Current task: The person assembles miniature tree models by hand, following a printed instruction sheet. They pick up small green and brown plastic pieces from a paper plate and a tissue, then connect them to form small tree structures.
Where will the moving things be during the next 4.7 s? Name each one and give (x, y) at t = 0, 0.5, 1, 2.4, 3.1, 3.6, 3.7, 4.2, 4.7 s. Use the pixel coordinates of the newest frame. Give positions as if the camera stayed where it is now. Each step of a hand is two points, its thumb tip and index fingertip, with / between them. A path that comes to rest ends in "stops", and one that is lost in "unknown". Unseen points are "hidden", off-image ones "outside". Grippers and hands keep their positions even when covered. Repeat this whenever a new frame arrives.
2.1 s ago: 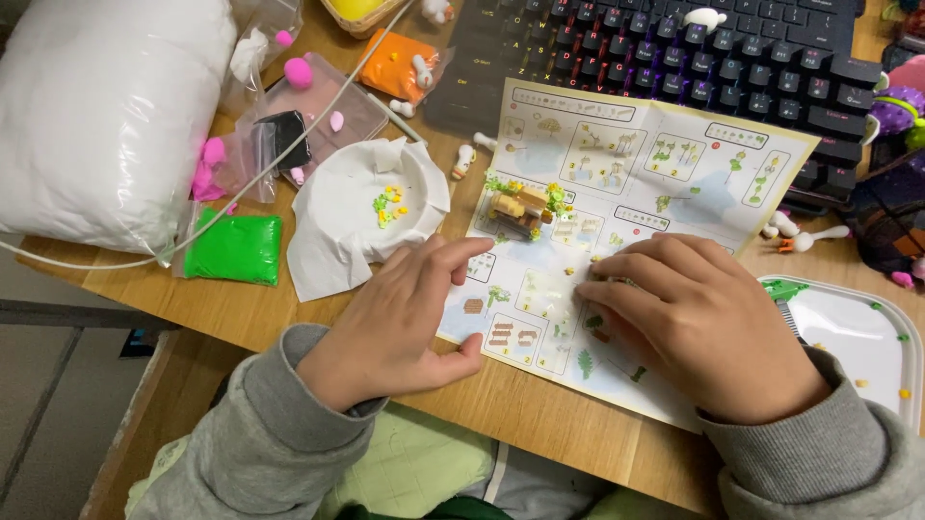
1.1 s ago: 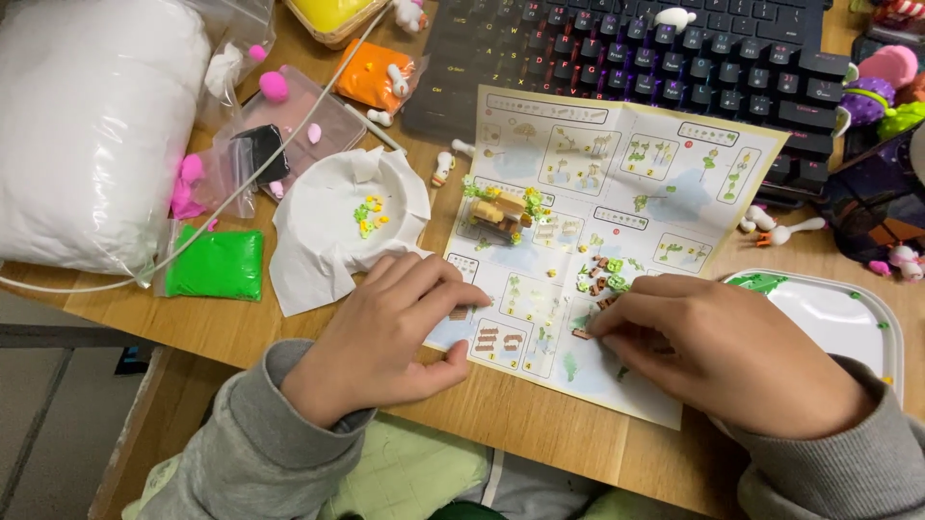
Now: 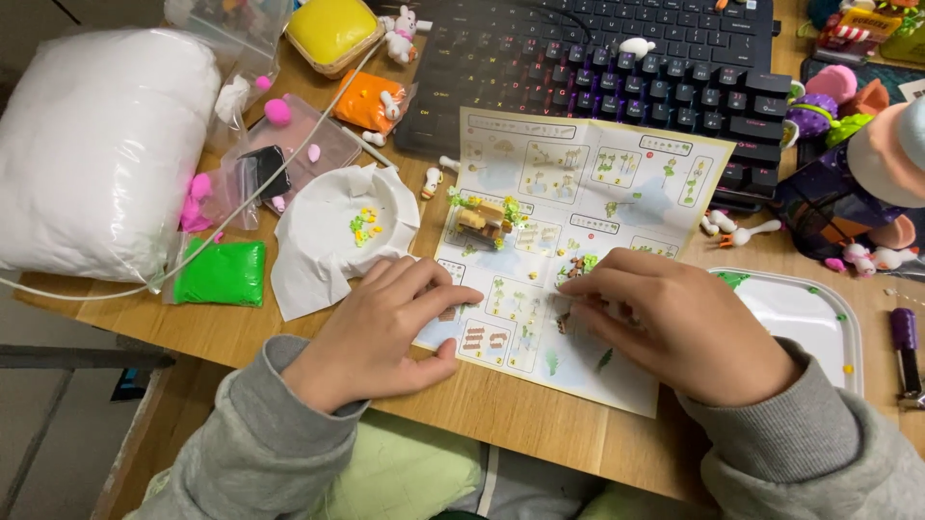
light green miniature tree piece: hidden hidden hidden (601, 264) (596, 258) (596, 256) (592, 260) (594, 259) (613, 283)
left hand: (451, 343)/(475, 299) (484, 312)/(495, 293) (497, 286)/(494, 290) (480, 299)/(469, 280) (479, 295)/(470, 280) (481, 295)/(470, 284) (483, 291)/(470, 284) (547, 290)/(555, 256) (552, 299)/(560, 261)
right hand: (580, 312)/(565, 295) (629, 280)/(622, 261) (602, 283)/(605, 270) (622, 262)/(608, 272) (604, 265)/(608, 251) (611, 265)/(608, 256) (614, 263)/(602, 261) (612, 260)/(597, 270) (638, 288)/(622, 292)

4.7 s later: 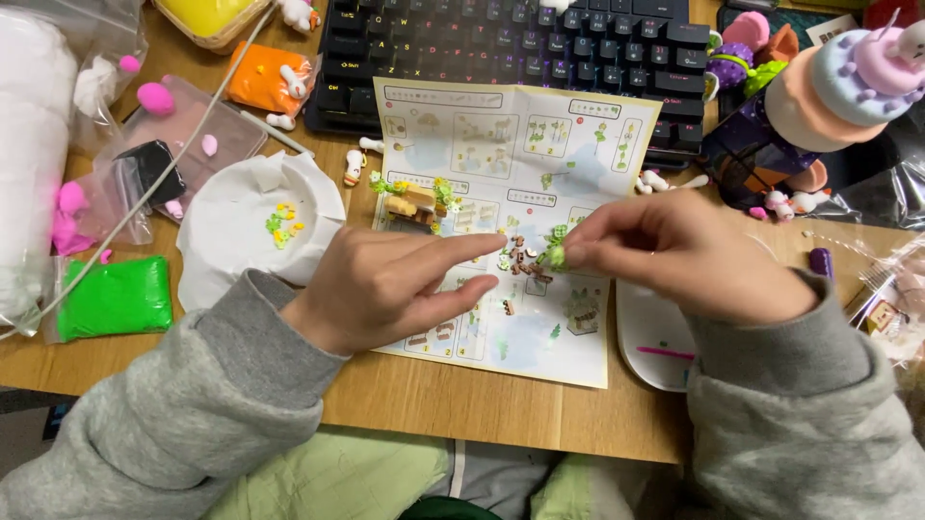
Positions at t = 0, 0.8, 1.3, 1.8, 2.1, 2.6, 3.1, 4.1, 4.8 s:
light green miniature tree piece: (554, 256) (476, 239) (413, 193) (415, 187) (426, 194) (449, 210) (443, 203) (479, 238) (484, 233)
left hand: (493, 281)/(496, 241) (470, 259)/(473, 224) (404, 205)/(419, 189) (394, 196)/(419, 175) (414, 207)/(430, 185) (442, 226)/(448, 196) (432, 214)/(443, 190) (469, 253)/(477, 238) (471, 254)/(479, 231)
right hand: (578, 258)/(564, 264) (528, 260)/(507, 254) (564, 236)/(551, 228) (560, 248)/(550, 237) (534, 259)/(532, 244) (508, 236)/(520, 230) (514, 231)/(520, 223) (494, 245)/(495, 238) (498, 240)/(514, 226)

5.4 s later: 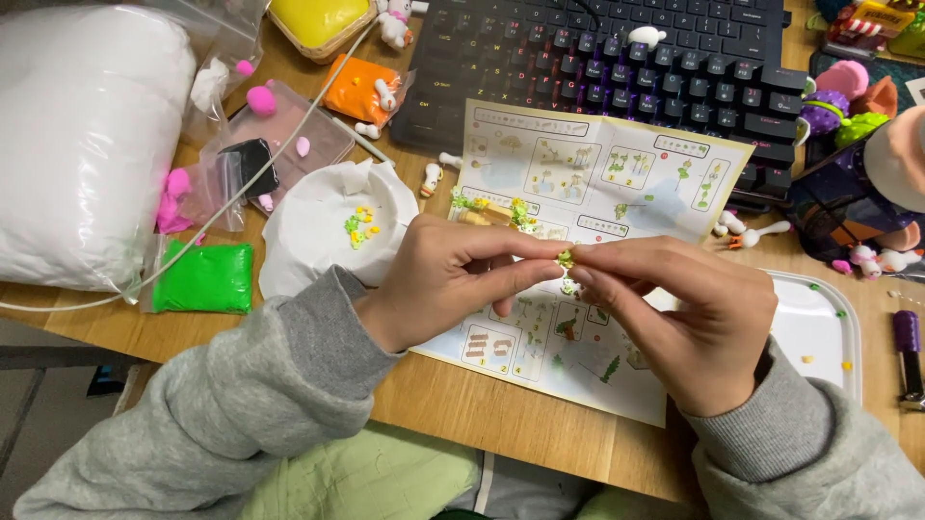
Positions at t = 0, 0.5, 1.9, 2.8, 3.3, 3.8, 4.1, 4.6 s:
light green miniature tree piece: (565, 260) (564, 260) (569, 258) (524, 217) (570, 249) (583, 248) (561, 220) (486, 130)
left hand: (547, 275)/(564, 248) (553, 277)/(563, 254) (554, 274)/(568, 244) (519, 231)/(520, 209) (557, 245)/(582, 234) (567, 267)/(592, 229) (553, 234)/(566, 208) (478, 141)/(491, 118)
right hand: (580, 274)/(579, 256) (578, 274)/(580, 264) (582, 278)/(591, 260) (622, 243)/(620, 228) (586, 256)/(573, 247) (599, 258)/(589, 253) (604, 250)/(580, 240) (660, 240)/(659, 234)

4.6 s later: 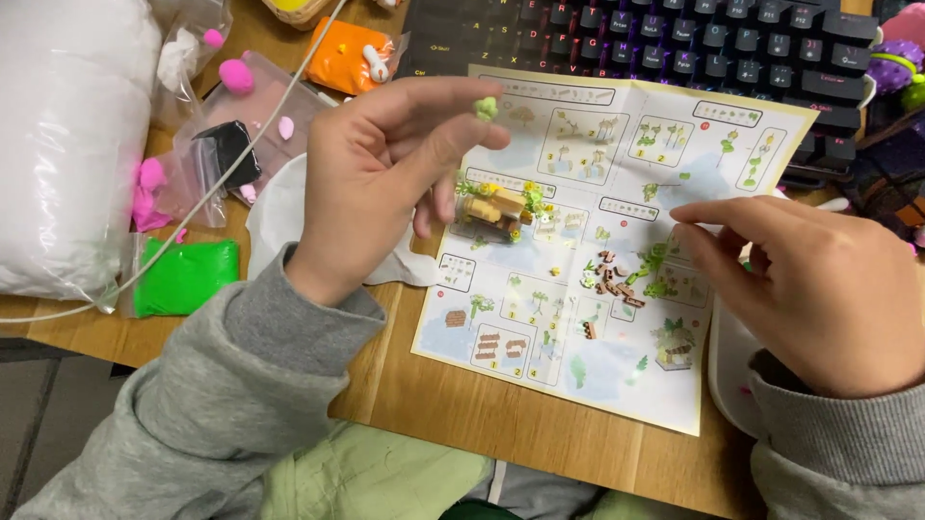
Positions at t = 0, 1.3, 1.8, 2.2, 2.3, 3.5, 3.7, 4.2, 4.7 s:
light green miniature tree piece: (486, 108) (479, 100) (486, 103) (488, 108) (490, 108) (493, 114) (493, 115) (498, 119) (509, 126)
left hand: (476, 122)/(492, 93) (471, 121)/(478, 94) (474, 117)/(482, 95) (479, 122)/(483, 103) (480, 127)/(483, 105) (479, 126)/(486, 110) (482, 127)/(489, 113) (485, 133)/(492, 118) (494, 144)/(504, 125)
right hand: (689, 227)/(687, 219) (667, 241)/(669, 230) (661, 237)/(660, 232) (658, 243)/(659, 235) (661, 246)/(661, 238) (666, 295)/(659, 280) (663, 297)/(658, 284) (678, 310)/(685, 303) (705, 247)/(666, 223)

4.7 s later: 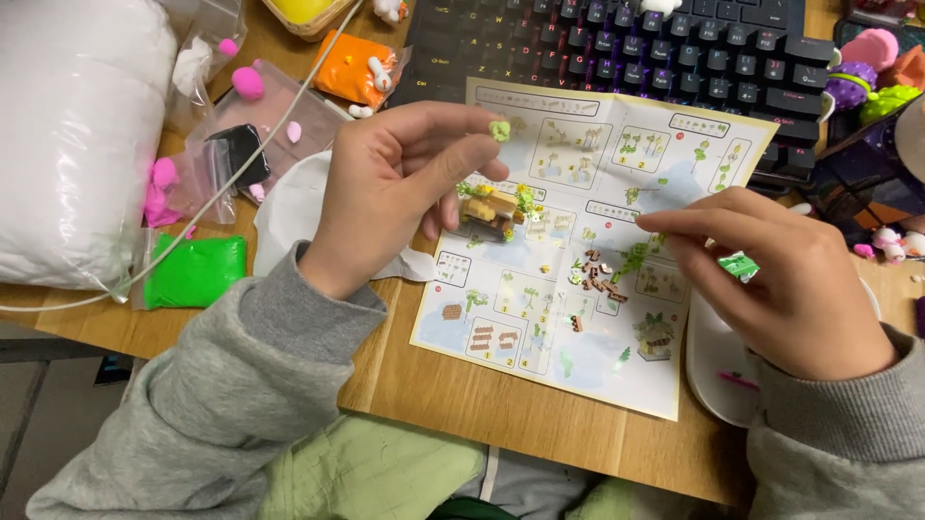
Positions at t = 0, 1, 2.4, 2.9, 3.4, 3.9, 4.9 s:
light green miniature tree piece: (500, 130) (632, 220) (625, 247) (623, 253) (634, 272) (579, 164) (564, 163)
bright green plastic leaf piece: hidden (640, 209) (625, 237) (627, 244) (648, 254) (649, 214) (656, 220)
left hand: (487, 146)/(496, 129) (610, 224)/(628, 219) (608, 246)/(618, 241) (607, 248)/(619, 247) (614, 269)/(627, 274) (559, 173)/(576, 163) (546, 170)/(563, 165)
right hand: (678, 244)/(643, 222) (656, 214)/(644, 202) (638, 238)/(616, 234) (641, 243)/(614, 247) (656, 244)/(629, 276) (665, 214)/(653, 203) (669, 234)/(656, 215)

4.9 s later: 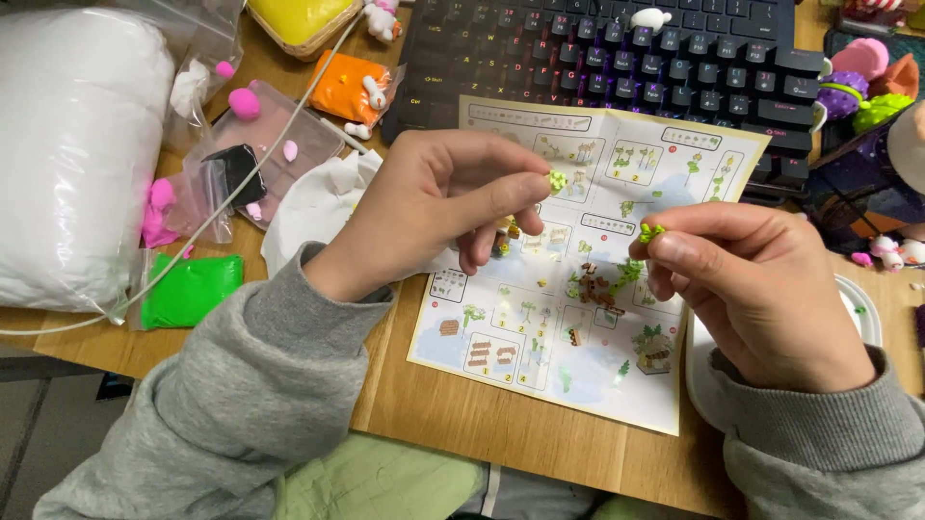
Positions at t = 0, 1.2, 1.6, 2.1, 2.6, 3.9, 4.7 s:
light green miniature tree piece: (556, 181) (566, 208) (564, 208) (567, 212) (568, 214) (590, 278) (581, 298)
bright green plastic leaf piece: (650, 233) (646, 236) (652, 238) (665, 240) (663, 242) (604, 264) (584, 281)
left hand: (538, 188)/(555, 182) (548, 213)/(563, 208) (547, 212)/(559, 211) (551, 216)/(563, 215) (552, 219)/(563, 218) (574, 277)/(589, 282) (571, 294)/(585, 297)
right hand: (663, 246)/(651, 227) (662, 248)/(641, 216) (666, 246)/(650, 220) (674, 253)/(665, 235) (673, 253)/(665, 235) (616, 271)/(597, 269) (600, 287)/(575, 275)

